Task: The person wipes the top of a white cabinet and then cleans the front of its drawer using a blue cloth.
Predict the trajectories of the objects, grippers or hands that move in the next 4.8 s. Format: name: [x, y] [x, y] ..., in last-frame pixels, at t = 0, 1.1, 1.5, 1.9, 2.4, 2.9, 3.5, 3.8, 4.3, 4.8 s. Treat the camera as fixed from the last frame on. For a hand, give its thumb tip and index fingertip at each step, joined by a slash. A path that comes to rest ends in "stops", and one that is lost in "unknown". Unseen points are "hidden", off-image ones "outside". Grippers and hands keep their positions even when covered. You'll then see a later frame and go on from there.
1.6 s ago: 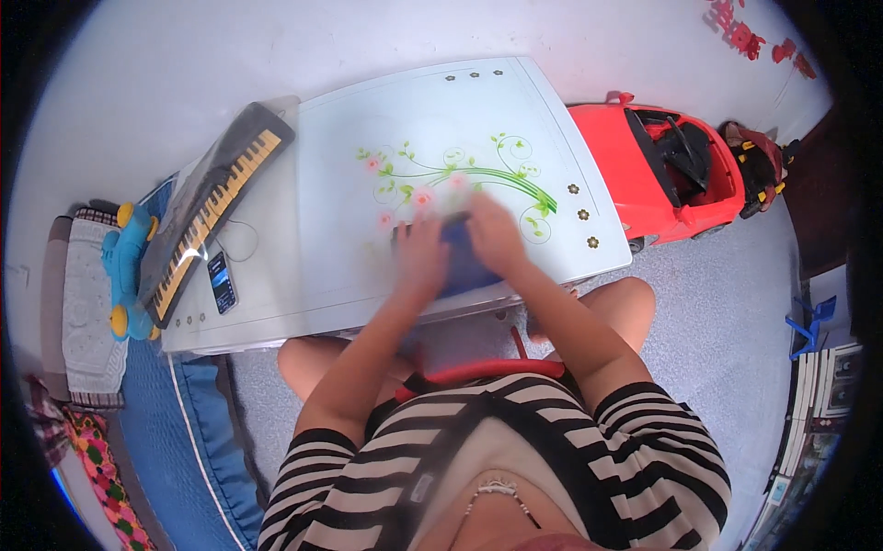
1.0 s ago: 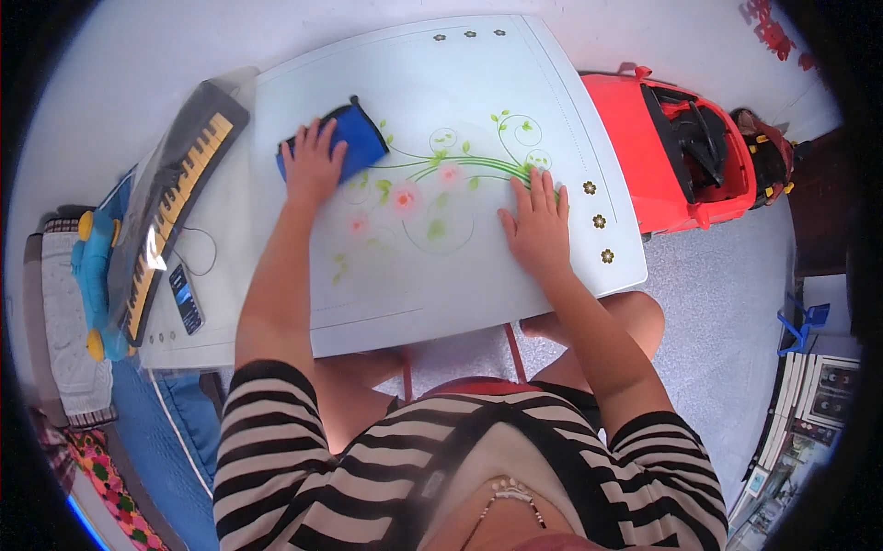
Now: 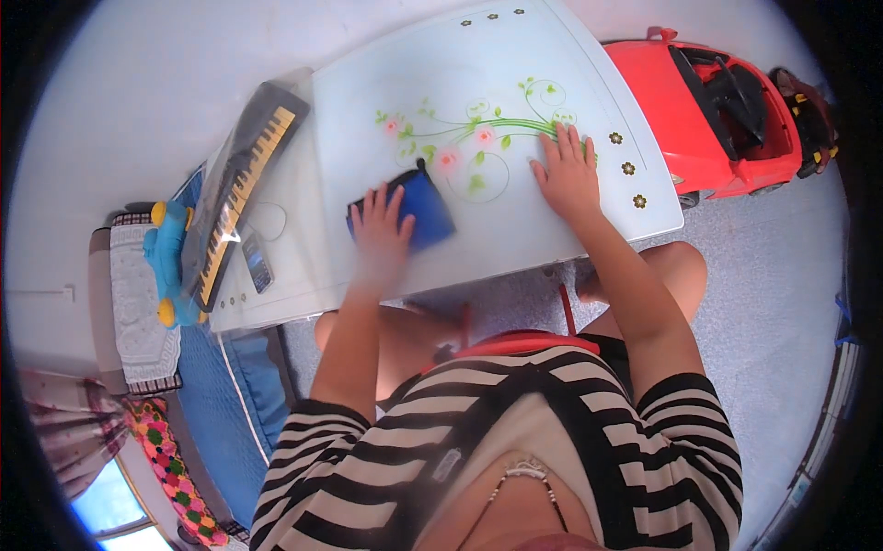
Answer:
blue cloth with black trim: [406, 212] [430, 202] [431, 219] [401, 121] [427, 144] [456, 223] [433, 95] [441, 106] [464, 229] [425, 139]
left hand: [411, 220]/[401, 190] [435, 200]/[425, 168] [438, 222]/[430, 189] [407, 122]/[396, 100] [434, 147]/[422, 121] [466, 230]/[456, 194] [441, 96]/[429, 74] [451, 107]/[438, 84] [476, 235]/[466, 200] [432, 142]/[419, 115]

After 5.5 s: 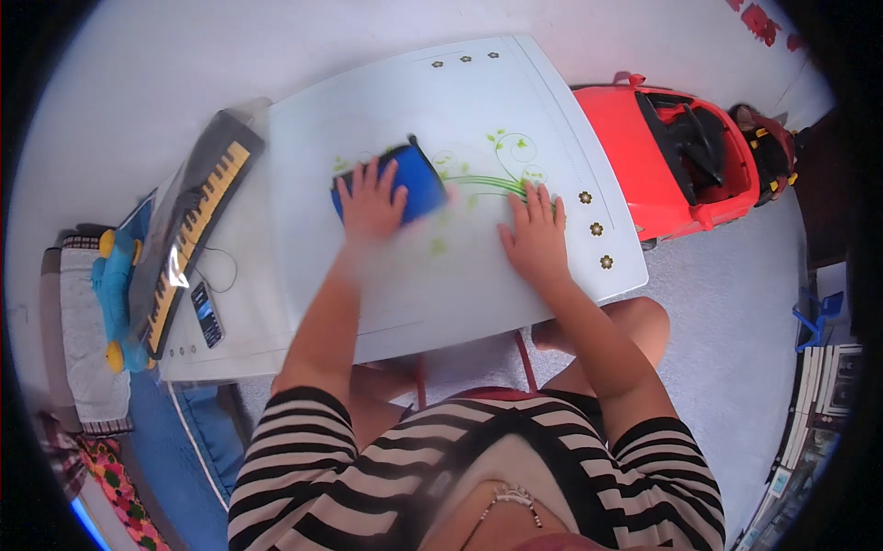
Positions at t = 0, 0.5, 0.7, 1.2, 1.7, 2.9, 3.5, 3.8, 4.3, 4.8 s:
blue cloth with black trim: [392, 187] [425, 261] [401, 210] [360, 143] [420, 257] [380, 167] [435, 274] [401, 197] [372, 153] [469, 264]
left hand: [401, 190]/[389, 162] [434, 268]/[425, 231] [409, 216]/[399, 184] [369, 142]/[356, 121] [429, 266]/[422, 229] [387, 171]/[375, 144] [445, 282]/[439, 243] [408, 202]/[399, 171] [382, 153]/[369, 131] [469, 268]/[461, 231]

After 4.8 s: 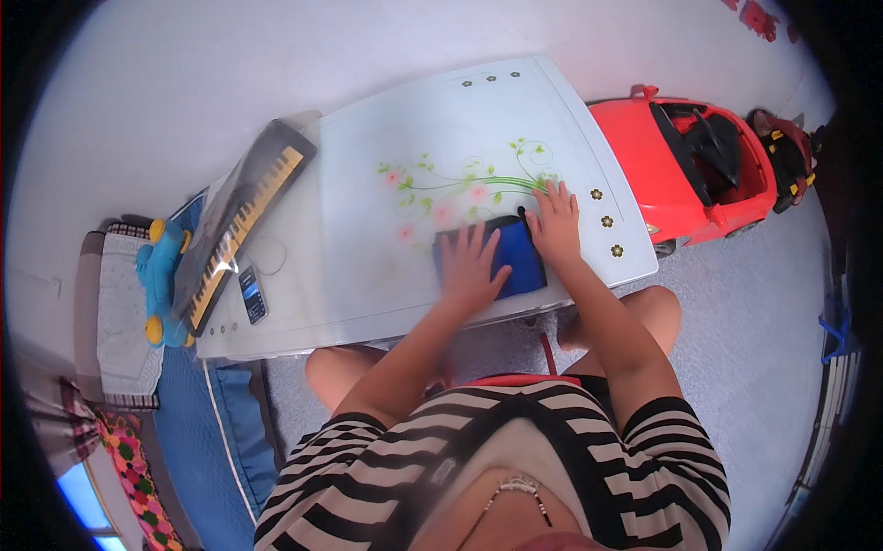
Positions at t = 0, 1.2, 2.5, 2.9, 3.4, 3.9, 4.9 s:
blue cloth with black trim: [490, 258] [514, 129] [565, 120] [574, 180] [570, 246] [547, 129] [550, 266]
left hand: [490, 261]/[483, 228] [387, 232]/[368, 215] [380, 235]/[363, 216] [386, 229]/[367, 213] [388, 227]/[369, 211] [385, 234]/[366, 216] [388, 226]/[369, 211]
right hand: [524, 215]/[531, 192] [486, 135]/[491, 115] [540, 118]/[547, 101] [548, 186]/[552, 160] [544, 258]/[542, 226] [522, 133]/[526, 114] [521, 286]/[518, 251]

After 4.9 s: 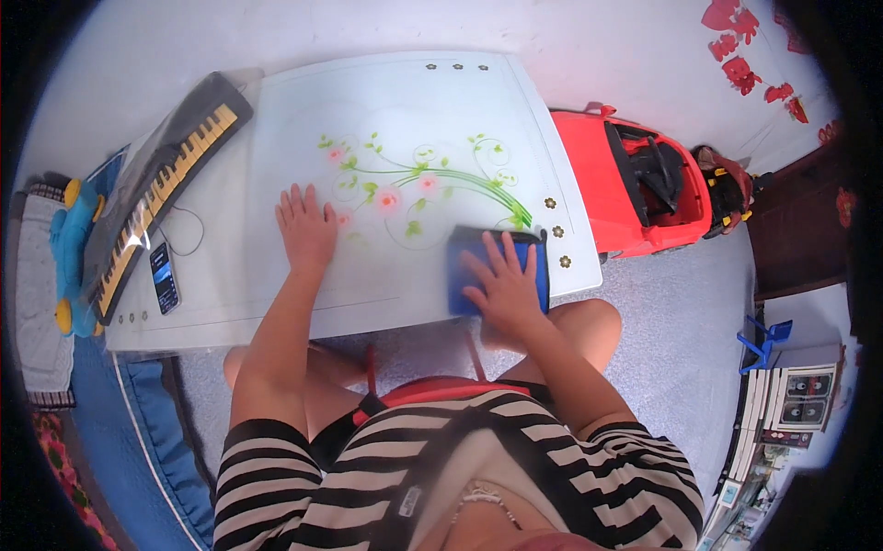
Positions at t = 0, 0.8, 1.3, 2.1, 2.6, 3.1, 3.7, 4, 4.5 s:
blue cloth with black trim: [498, 271] [488, 118] [466, 274] [524, 129] [480, 238] [532, 210] [513, 159] [484, 255] [457, 193]
right hand: [466, 288]/[466, 251] [458, 115]/[469, 97] [436, 294]/[432, 256] [497, 123]/[510, 106] [448, 253]/[448, 218] [503, 219]/[509, 189] [484, 162]/[495, 137] [455, 271]/[456, 232] [427, 208]/[428, 174]

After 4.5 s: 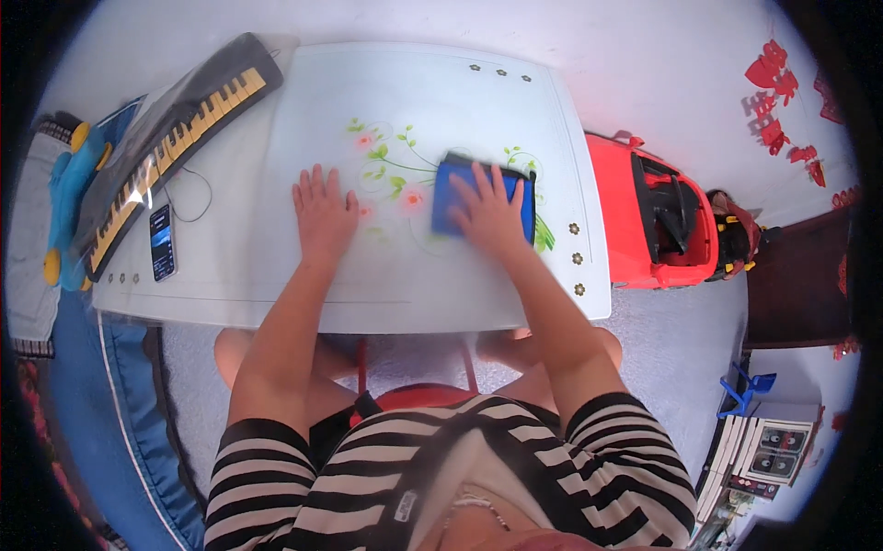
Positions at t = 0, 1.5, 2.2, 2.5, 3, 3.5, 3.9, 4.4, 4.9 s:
blue cloth with black trim: [483, 201] [437, 177] [471, 280] [509, 265] [522, 140] [531, 276] [570, 233] [571, 158] [591, 275]
right hand: [450, 211]/[456, 177] [400, 188]/[406, 156] [438, 293]/[437, 253] [476, 281]/[479, 243] [493, 134]/[505, 115] [497, 285]/[507, 249] [541, 234]/[556, 206] [559, 156]/[575, 143] [576, 274]/[597, 254]

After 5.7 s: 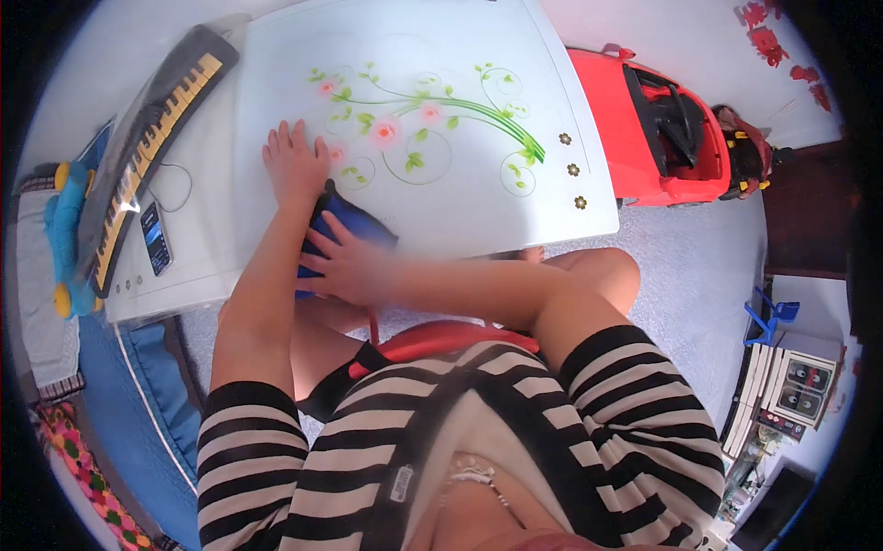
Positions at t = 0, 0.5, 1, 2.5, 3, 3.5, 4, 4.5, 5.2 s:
blue cloth with black trim: [342, 242] [485, 222] [441, 223] [401, 200] [324, 151] [334, 43] [385, 139] [293, 125] [298, 102]
left hand: [316, 142]/[297, 122] [314, 143]/[294, 124] [392, 189]/[388, 161] [399, 225]/[386, 185] [341, 161]/[303, 135] [365, 44]/[337, 25] [408, 162]/[393, 118] [316, 140]/[297, 106] [319, 114]/[301, 84]
right hand: [328, 292]/[295, 281] [488, 267]/[447, 243] [418, 270]/[392, 230] [404, 227]/[392, 189] [489, 159]/[493, 131] stops

